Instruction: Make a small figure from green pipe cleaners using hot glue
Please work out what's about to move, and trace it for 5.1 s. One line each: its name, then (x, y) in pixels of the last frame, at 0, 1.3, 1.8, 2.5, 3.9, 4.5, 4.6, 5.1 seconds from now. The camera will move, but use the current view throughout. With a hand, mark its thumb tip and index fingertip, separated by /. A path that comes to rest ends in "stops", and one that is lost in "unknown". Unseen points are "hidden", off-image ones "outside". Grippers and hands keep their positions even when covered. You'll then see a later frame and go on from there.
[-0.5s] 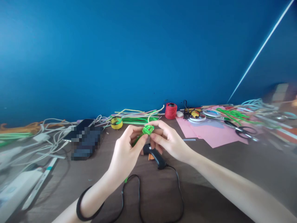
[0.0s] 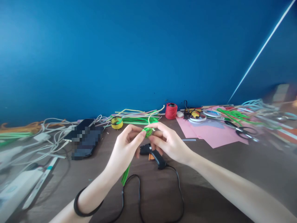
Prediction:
green pipe cleaner figure: (148, 132) (147, 138) (134, 128) (122, 122) (131, 127) stops
black hot glue gun: (155, 155) (155, 155) (151, 151) (152, 125) stops
left hand: (147, 132)/(144, 136) (145, 134)/(148, 138) (133, 127)/(134, 130) (120, 121)/(122, 124) (130, 123)/(134, 128) stops
right hand: (149, 137)/(146, 130) (160, 130)/(153, 133) (152, 161)/(158, 152) (157, 134)/(153, 130) (151, 135)/(155, 139) (150, 134)/(154, 138) (150, 134)/(154, 138) (149, 134)/(150, 134)

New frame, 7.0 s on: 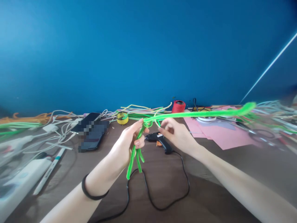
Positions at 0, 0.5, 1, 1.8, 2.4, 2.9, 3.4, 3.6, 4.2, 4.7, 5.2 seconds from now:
green pipe cleaner figure: (147, 123) (152, 129) (152, 128) (155, 129) (155, 130) (156, 132) (158, 131) (158, 130) (158, 130) (159, 132) (161, 133)
left hand: (145, 120)/(146, 130) (150, 124)/(151, 132) (149, 125)/(151, 133) (152, 124)/(156, 134) (152, 125)/(155, 138) (153, 126)/(156, 142) (157, 134)/(163, 138) (157, 138)/(164, 138) (157, 136)/(164, 142) (155, 137)/(160, 145) (156, 138)/(156, 147)
right hand: (159, 130)/(161, 129) (168, 134)/(165, 139) (160, 141)/(163, 137) (160, 141)/(161, 135) (159, 134)/(162, 135) (159, 135)/(161, 129) (162, 133)/(155, 124) (162, 134)/(156, 125) (161, 136)/(154, 127) (162, 137)/(155, 128) (163, 139)/(158, 128)

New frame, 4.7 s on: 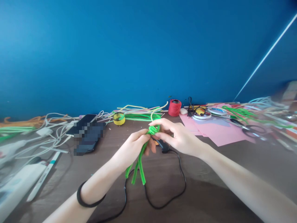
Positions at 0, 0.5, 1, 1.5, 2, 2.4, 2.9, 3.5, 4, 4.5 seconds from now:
left hand: (150, 136)/(154, 143) (151, 136)/(150, 145) (152, 136)/(150, 133) (151, 135)/(150, 125) (152, 130)/(150, 130) (152, 128)/(149, 130) (151, 127)/(151, 131) (153, 130)/(156, 132) (148, 135)/(153, 131) (148, 135)/(149, 126)
right hand: (156, 135)/(150, 127) (157, 137)/(153, 126) (157, 136)/(154, 128) (157, 137)/(153, 126) (155, 135)/(153, 125) (155, 134)/(148, 121) (154, 133)/(152, 124) (157, 132)/(156, 127) (152, 132)/(156, 129) (153, 132)/(154, 128)

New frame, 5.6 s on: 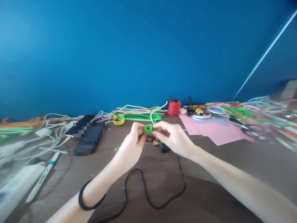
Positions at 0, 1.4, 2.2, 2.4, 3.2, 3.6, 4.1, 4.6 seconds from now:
green pipe cleaner figure: (148, 129) (150, 130) (147, 131) (138, 126) (130, 123) (133, 125) (143, 130) (145, 133)
black hot glue gun: (161, 144) (161, 144) (161, 144) (161, 144) (158, 130) (161, 130) (166, 132) (166, 135)
left hand: (147, 135)/(147, 132) (149, 127)/(148, 135) (147, 126)/(148, 134) (137, 122)/(139, 130) (129, 120)/(131, 125) (132, 122)/(135, 125) (142, 127)/(144, 133) (143, 130)/(145, 134)
right hand: (152, 133)/(150, 132) (157, 128)/(158, 130) (156, 131)/(154, 130) (154, 138)/(154, 141) (160, 140)/(160, 134) (161, 144)/(157, 139) (162, 143)/(162, 143) (161, 145)/(163, 146)

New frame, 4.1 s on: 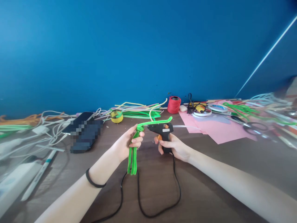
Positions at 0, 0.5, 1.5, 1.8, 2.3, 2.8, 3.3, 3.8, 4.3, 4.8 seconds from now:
green pipe cleaner figure: (139, 129) (141, 131) (141, 131) (141, 132) (136, 126) (138, 125) (146, 133) (151, 135) (151, 135) (153, 138)
black hot glue gun: (163, 131) (163, 133) (163, 133) (162, 134) (162, 130) (161, 135) (169, 149) stops
left hand: (138, 126)/(141, 131) (140, 128)/(142, 133) (140, 128)/(142, 133) (141, 128)/(143, 134) (134, 124)/(140, 127) (137, 123)/(143, 128) (145, 127)/(147, 140) (151, 130)/(149, 140) (151, 130)/(150, 142) (152, 130)/(155, 143)
right hand: (160, 142)/(159, 143) (158, 144)/(161, 146) (158, 145)/(160, 145) (158, 145)/(160, 145) (158, 139)/(156, 136) (162, 132)/(163, 144) (171, 119)/(168, 136) (163, 145)/(163, 146) (163, 141)/(162, 144) (160, 140)/(162, 142)

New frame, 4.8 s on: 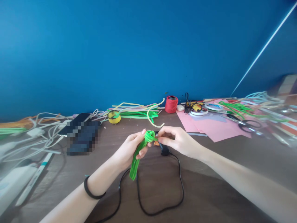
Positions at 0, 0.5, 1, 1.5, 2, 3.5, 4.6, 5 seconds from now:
green pipe cleaner figure: (149, 137) (151, 139) (151, 140) (152, 135) (152, 136) (149, 137) (147, 137) (140, 131)
left hand: (148, 130)/(151, 142) (150, 133)/(151, 145) (151, 134)/(151, 142) (152, 131)/(157, 136) (151, 132)/(158, 140) (147, 129)/(155, 147) (147, 131)/(152, 136) (139, 128)/(145, 128)
right hand: (156, 139)/(158, 141) (158, 139)/(147, 131) (158, 140)/(148, 134) (157, 136)/(151, 130) (158, 140)/(149, 131) (159, 141)/(150, 131) (162, 138)/(154, 132) (158, 137)/(167, 142)

